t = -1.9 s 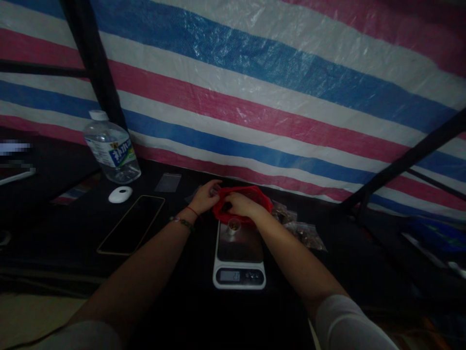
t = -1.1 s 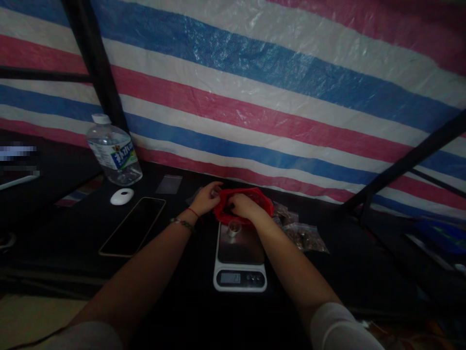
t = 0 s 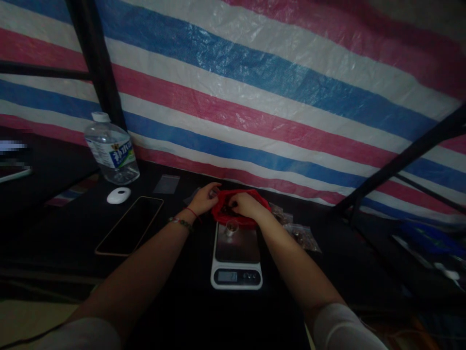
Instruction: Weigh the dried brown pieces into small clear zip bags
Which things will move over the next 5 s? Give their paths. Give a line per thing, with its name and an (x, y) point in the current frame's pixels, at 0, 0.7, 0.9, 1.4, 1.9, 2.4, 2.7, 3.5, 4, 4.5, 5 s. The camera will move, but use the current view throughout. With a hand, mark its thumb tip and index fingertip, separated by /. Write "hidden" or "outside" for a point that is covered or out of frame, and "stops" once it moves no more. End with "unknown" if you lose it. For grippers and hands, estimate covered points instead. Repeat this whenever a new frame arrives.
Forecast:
small clear measuring cup: (232, 228) (232, 228) (232, 228) (231, 228) (234, 236) stops
left hand: (217, 198)/(222, 186) (217, 198)/(221, 185) (217, 198)/(221, 185) (217, 198)/(221, 185) (217, 198)/(221, 185) (217, 198)/(220, 184) (220, 195)/(214, 179) (223, 199)/(221, 181) stops
right hand: (235, 209)/(228, 208) (235, 227)/(228, 229) (234, 227)/(228, 229) (231, 233)/(226, 221) (233, 246)/(229, 235) (228, 225)/(225, 225) (234, 220)/(229, 222) unknown

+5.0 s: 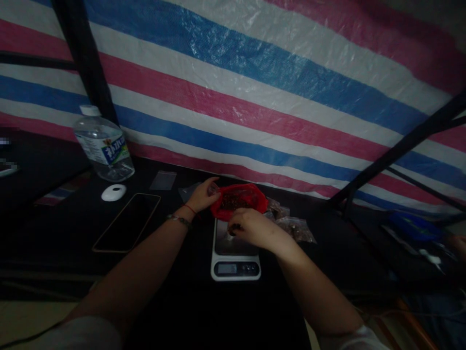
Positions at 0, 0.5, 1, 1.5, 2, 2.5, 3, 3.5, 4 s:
small clear measuring cup: (232, 231) (232, 231) (233, 230) (232, 221) stops
small clear plastic container: (213, 189) (212, 188) (212, 189) (212, 188) (213, 188) (213, 188) (213, 188) (213, 188) (205, 182)
left hand: (220, 194)/(220, 179) (220, 194)/(219, 179) (220, 194)/(219, 179) (220, 193)/(219, 179) (220, 194)/(220, 179) (220, 194)/(220, 179) (220, 194)/(220, 179) (221, 194)/(220, 180) (214, 185)/(205, 170)
right hand: (234, 230)/(229, 234) (232, 229)/(227, 229) (233, 238)/(227, 220) (232, 228)/(231, 214) (235, 227)/(230, 217) (236, 227)/(230, 217) (234, 228)/(229, 217) (256, 201)/(250, 197) (226, 206)/(222, 201)

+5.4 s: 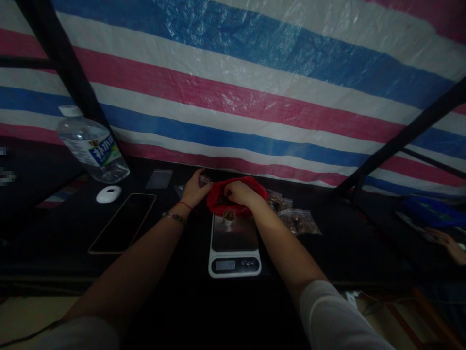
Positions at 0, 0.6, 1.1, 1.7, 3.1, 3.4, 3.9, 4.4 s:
right hand: (230, 197)/(224, 198) (231, 204)/(226, 202) (238, 195)/(234, 194) (241, 197)/(235, 196) (234, 216)/(225, 216) (243, 202)/(232, 204) (240, 214)/(232, 213) (228, 205)/(224, 208)

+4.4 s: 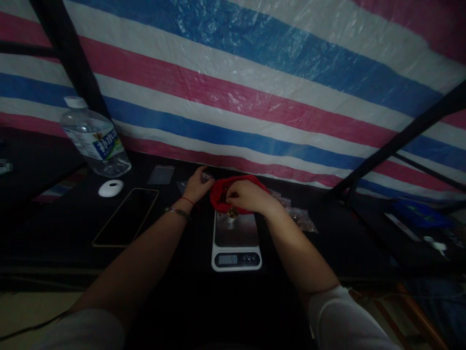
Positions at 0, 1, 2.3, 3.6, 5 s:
small clear plastic container: (205, 177) (206, 177) (207, 177) (218, 186) (218, 186)
left hand: (213, 180)/(208, 168) (214, 181)/(207, 166) (214, 181)/(208, 168) (221, 189)/(223, 167) (226, 194)/(223, 177)
right hand: (232, 202)/(228, 204) (244, 189)/(242, 189) (240, 203)/(239, 202) (221, 182)/(214, 182) (237, 216)/(232, 200)

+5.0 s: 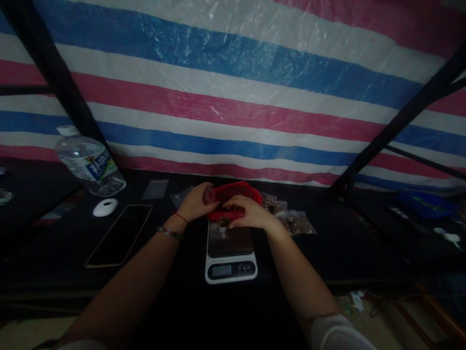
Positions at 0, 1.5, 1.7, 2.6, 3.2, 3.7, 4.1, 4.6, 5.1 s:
small clear measuring cup: (223, 225) (230, 203) (231, 203) (231, 204) (236, 198) (232, 202) (225, 224) (224, 228) (224, 228)
small clear plastic container: (209, 195) (216, 207) (217, 206) (219, 207) (216, 205) (215, 203) (212, 199) stops
left hand: (218, 203)/(214, 186) (228, 216)/(232, 198) (227, 216)/(232, 198) (228, 216)/(233, 197) (229, 219)/(234, 190) (226, 213)/(226, 200) (221, 206)/(218, 195) stops
right hand: (227, 225)/(222, 209) (233, 208)/(230, 196) (233, 208)/(231, 196) (233, 209)/(231, 196) (233, 206)/(233, 194) (232, 213)/(227, 195) (228, 238)/(219, 221) (239, 195)/(235, 196) (239, 197)/(235, 188)

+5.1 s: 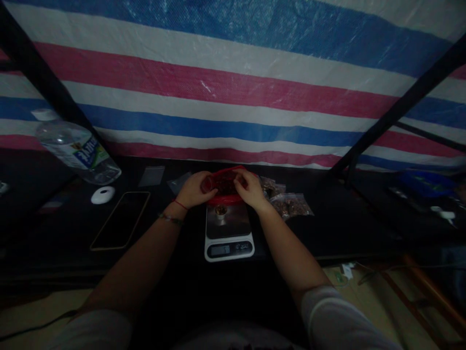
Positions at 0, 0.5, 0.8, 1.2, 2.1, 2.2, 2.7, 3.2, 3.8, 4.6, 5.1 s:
small clear measuring cup: (221, 213) (222, 213) (226, 191) (224, 188) (226, 202) (221, 214) (222, 219) stops
small clear plastic container: (208, 184) (208, 184) (209, 185) (215, 189) (174, 170) (178, 170) hidden hidden hidden hidden hidden
left hand: (217, 191)/(214, 177) (218, 191)/(216, 175) (220, 193)/(218, 177) (226, 196)/(223, 185) (189, 168)/(179, 161) (190, 168)/(177, 161) (207, 182)/(202, 170) (202, 179)/(202, 170) (205, 181)/(206, 171) (201, 182)/(204, 176) (202, 183)/(205, 177)
right hand: (235, 182)/(231, 173) (224, 226)/(216, 211) (224, 200)/(218, 186) (224, 195)/(224, 181) (224, 213)/(215, 199) (221, 224)/(213, 212) (241, 175)/(241, 165) (247, 170)/(243, 169) (248, 175)/(246, 171) (224, 196)/(218, 192) (227, 192)/(221, 190)

